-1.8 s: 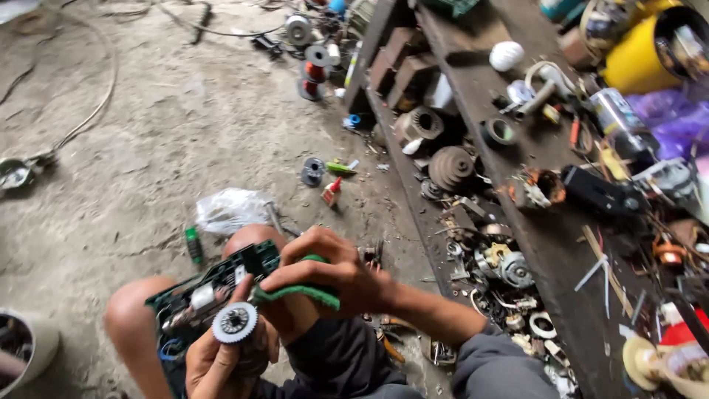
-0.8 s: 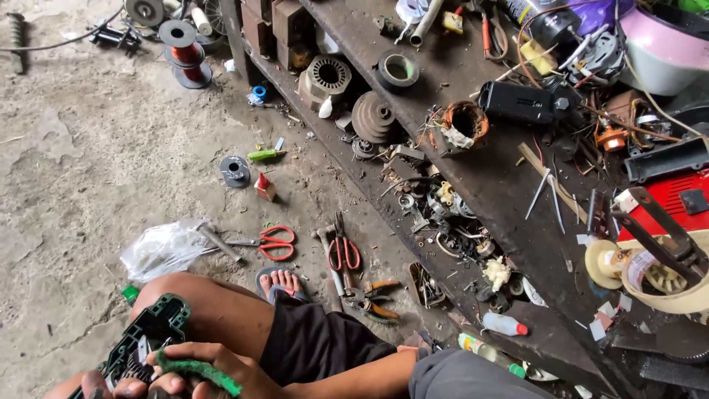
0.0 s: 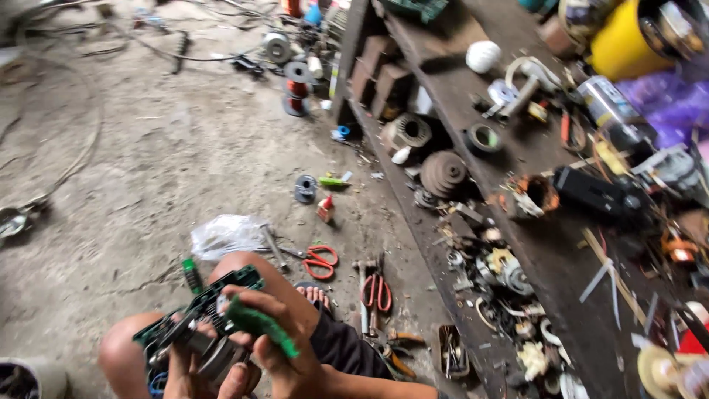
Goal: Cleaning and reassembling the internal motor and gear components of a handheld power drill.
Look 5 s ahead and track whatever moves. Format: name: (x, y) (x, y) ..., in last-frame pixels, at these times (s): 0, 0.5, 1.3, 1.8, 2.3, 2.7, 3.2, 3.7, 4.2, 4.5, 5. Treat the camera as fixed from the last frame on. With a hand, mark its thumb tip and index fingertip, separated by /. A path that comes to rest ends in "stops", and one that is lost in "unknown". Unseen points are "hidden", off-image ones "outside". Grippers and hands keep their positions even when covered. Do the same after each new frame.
metal drill chuck with spindle and gear: (207, 351) (209, 335) (217, 382) (215, 364) (214, 354) (200, 380) (228, 316) (186, 355) (170, 342) (137, 283) (163, 361)
green scouring pad: (264, 325) (258, 331) (246, 322) (266, 328) (279, 376) (288, 393) (282, 361) (255, 380) (252, 353) (237, 267) (215, 354)
left hand: (225, 366)/(184, 318) (201, 361)/(204, 313) (184, 383)/(247, 344) (171, 372)/(203, 339) (197, 378)/(199, 319) outside/(198, 358) (210, 364)/(217, 295) (175, 366)/(183, 331) (127, 354)/(156, 323) (110, 290)/(137, 276) (131, 350)/(174, 334)
right hand: (262, 342)/(239, 300) (257, 346)/(241, 303) (235, 385)/(210, 331) (245, 365)/(240, 335) (258, 336)/(245, 370) (261, 345)/(238, 344) (267, 326)/(245, 334) (223, 374)/(236, 370) (235, 383)/(211, 339) (204, 316)/(199, 273) (190, 363)/(191, 363)

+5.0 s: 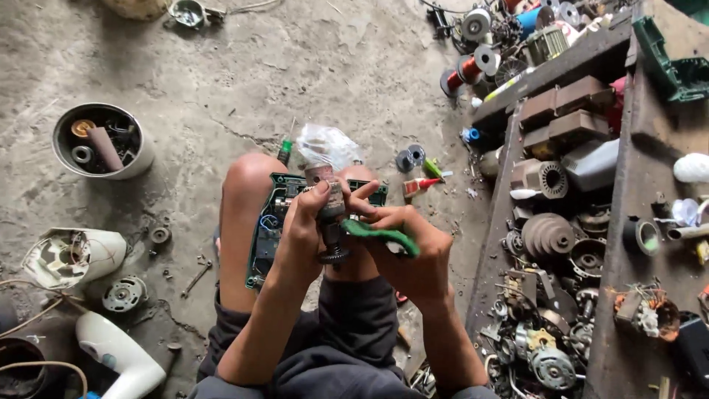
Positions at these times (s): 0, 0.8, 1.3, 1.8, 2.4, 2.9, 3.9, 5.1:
metal drill chuck with spindle and gear: (329, 211) (317, 213) (355, 223) (353, 215) (369, 212) (348, 223) (337, 227) (332, 232)
green scouring pad: (382, 236) (375, 258) (383, 255) (411, 252) (397, 246) (426, 246) (400, 260) (395, 259)
left hand: (319, 184)/(347, 197) (306, 191)/(331, 199) (362, 238)/(381, 229) (368, 227)/(365, 198) (379, 217)/(380, 193) (365, 212)/(347, 202) (360, 214)/(335, 217) (361, 224)/(330, 222)
right hand: (355, 228)/(364, 228) (379, 270)/(367, 258) (369, 279)/(352, 258) (385, 255)/(396, 246) (379, 247)/(393, 264) (399, 236)/(397, 234) (373, 252)/(374, 245) (374, 261)/(371, 265)

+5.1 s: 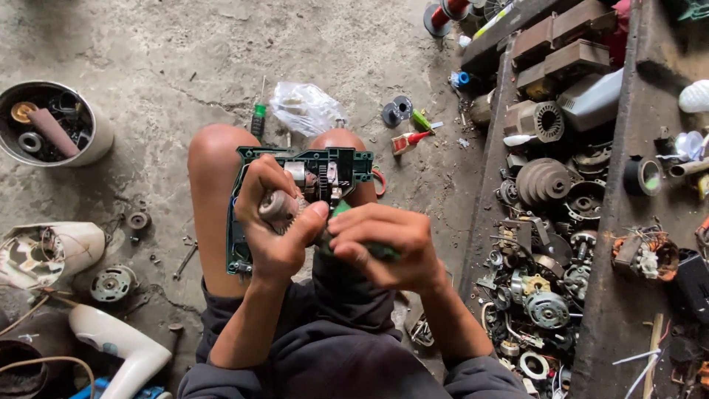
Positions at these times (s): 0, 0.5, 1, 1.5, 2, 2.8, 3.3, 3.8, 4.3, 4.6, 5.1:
metal drill chuck with spindle and gear: (291, 214) (305, 246) (281, 223) (265, 242) (181, 224) (199, 221) (219, 227) (224, 224) (236, 226) (237, 228) (272, 223)
green scouring pad: (366, 238) (388, 224) (365, 230) (378, 210) (402, 229) (309, 288) (322, 291) (318, 288) (314, 283) (320, 285) (375, 270)
left hand: (324, 201)/(288, 201) (340, 233)/(305, 235) (310, 206)/(268, 213) (292, 219)/(252, 222) (184, 200)/(135, 207) (170, 203)/(157, 197) (193, 208)/(180, 200) (194, 206)/(185, 200) (231, 200)/(223, 213) (222, 206)/(210, 206) (245, 188)/(238, 201)
right hand: (342, 244)/(340, 247) (381, 278)/(379, 258) (318, 277)/(326, 272) (429, 184)/(405, 172) (433, 191)/(416, 187) (289, 242)/(282, 220) (306, 240)/(306, 223) (310, 242)/(311, 229) (309, 248)/(312, 230) (313, 249)/(314, 231) (423, 217)/(390, 200)

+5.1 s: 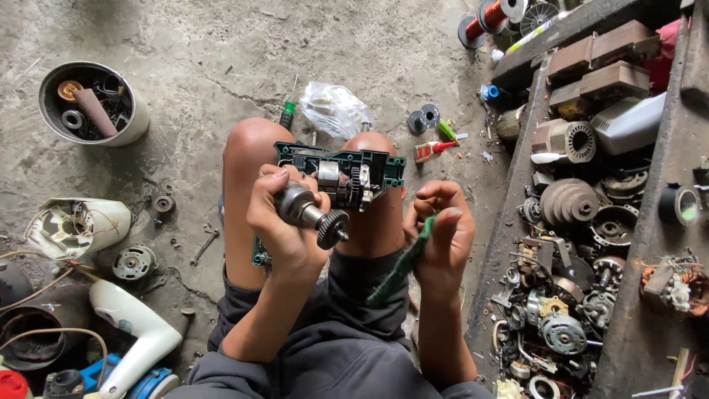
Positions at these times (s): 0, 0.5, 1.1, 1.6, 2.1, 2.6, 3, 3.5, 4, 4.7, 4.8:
metal drill chuck with spindle and gear: (306, 211) (338, 227) (319, 219) (238, 194) (227, 167) (312, 164) (337, 178) (313, 187) (377, 177) (353, 176) (355, 179)
green scouring pad: (403, 264) (433, 225) (367, 246) (422, 249) (375, 256) (380, 235) (366, 239) (392, 201) (397, 182) (448, 166) (417, 175)
left hand: (283, 175)/(275, 187) (332, 187)/(323, 192) (295, 173)/(297, 180) (177, 164)/(189, 156) (161, 172)/(195, 166) (299, 166)/(283, 162) (299, 168)/(323, 154) (274, 174)/(305, 163) (366, 189)/(362, 172) (333, 178)/(326, 168) (331, 179)/(330, 172)
right hand: (457, 215)/(421, 198) (455, 236)/(440, 215) (408, 222)/(380, 226) (452, 222)/(436, 225) (410, 227)/(401, 213) (369, 246)/(409, 204) (361, 273)/(354, 248) (385, 197)/(379, 179) (407, 190)/(404, 178) (427, 168)/(441, 144) (402, 170)/(405, 133)

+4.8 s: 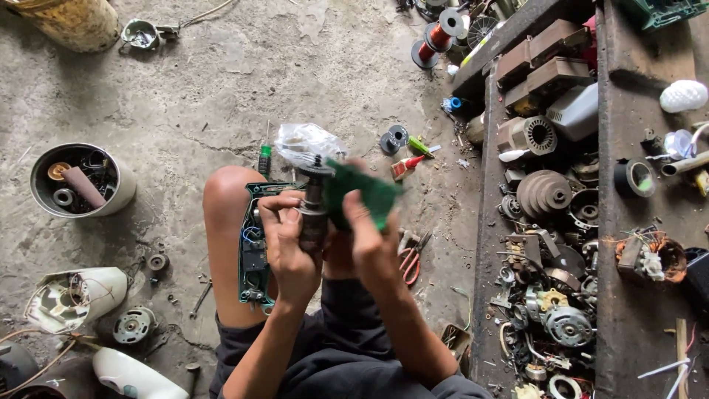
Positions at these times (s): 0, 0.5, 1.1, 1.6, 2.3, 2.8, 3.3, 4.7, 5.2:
metal drill chuck with spindle and gear: (312, 208) (319, 212) (320, 224) (327, 242) (329, 261) (339, 262) (318, 246) (316, 257) (312, 252)
green scouring pad: (363, 195) (360, 207) (374, 217) (409, 233) (381, 287) (393, 285) (373, 268) (358, 252) (353, 247)
left hand: (290, 212)/(289, 206) (298, 221)/(298, 214) (295, 228)/(299, 216) (327, 260)/(318, 238) (336, 278)/(311, 258) (344, 277)/(337, 241) (332, 252)/(309, 232) (300, 264)/(317, 229) (302, 259)/(311, 238)
right hand: (347, 193)/(347, 160) (316, 214)/(319, 189) (325, 223)/(340, 210) (372, 221)/(374, 201) (351, 269)/(352, 236) (363, 270)/(359, 238) (354, 258)/(351, 231) (329, 285)/(312, 233) (322, 265)/(307, 230)

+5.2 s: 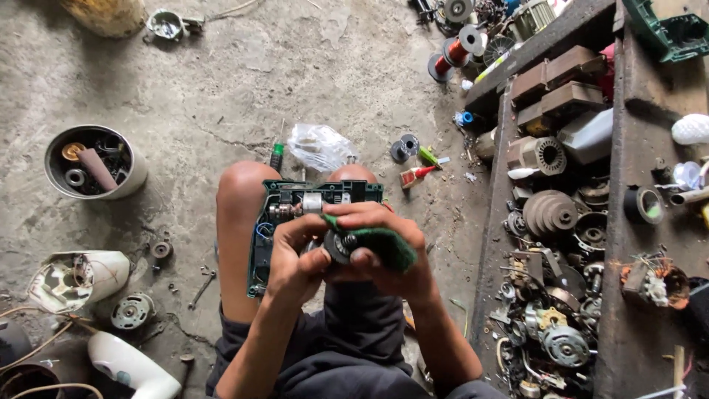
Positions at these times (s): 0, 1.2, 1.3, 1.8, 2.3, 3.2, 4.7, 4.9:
metal drill chuck with spindle and gear: (333, 248) (333, 229) (331, 230) (328, 229) (355, 252) (373, 247) (379, 242) (359, 220)
green scouring pad: (382, 245) (414, 208) (427, 234) (397, 272) (419, 236) (425, 236) (423, 205) (428, 217)
left hand: (324, 255)/(333, 235) (312, 214)/(338, 209) (308, 211)/(328, 213) (307, 217)/(317, 219) (338, 238)/(346, 240) (360, 244)/(364, 238) (365, 258)/(384, 236) (351, 239)/(370, 208)
right hand: (353, 260)/(337, 225) (416, 214)/(398, 180) (419, 234)/(403, 200) (384, 260)/(370, 253) (392, 275)/(382, 208) (385, 265)/(391, 220) (390, 235)/(387, 191) (403, 220)/(419, 166)

